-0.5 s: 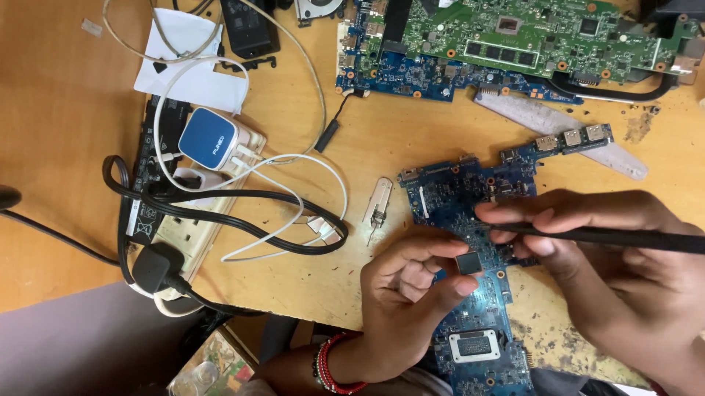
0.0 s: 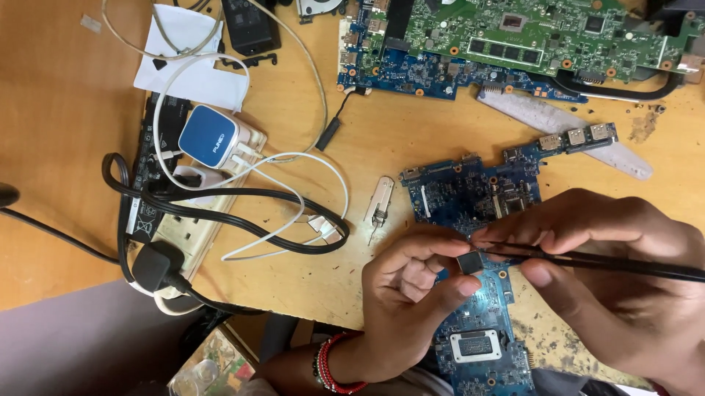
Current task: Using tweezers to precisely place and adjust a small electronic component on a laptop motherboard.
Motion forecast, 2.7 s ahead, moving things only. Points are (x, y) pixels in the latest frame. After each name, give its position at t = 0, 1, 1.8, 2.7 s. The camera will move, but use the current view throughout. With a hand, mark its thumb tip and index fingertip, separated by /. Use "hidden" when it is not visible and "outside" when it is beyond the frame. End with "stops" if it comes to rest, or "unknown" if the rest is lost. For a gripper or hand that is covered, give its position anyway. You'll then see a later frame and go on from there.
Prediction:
black tweezers: (600, 262) (596, 271) (585, 236) (581, 229)
right hand: (529, 265)/(542, 241) (533, 265)/(541, 247) (535, 249)/(531, 233) (540, 243)/(544, 235)

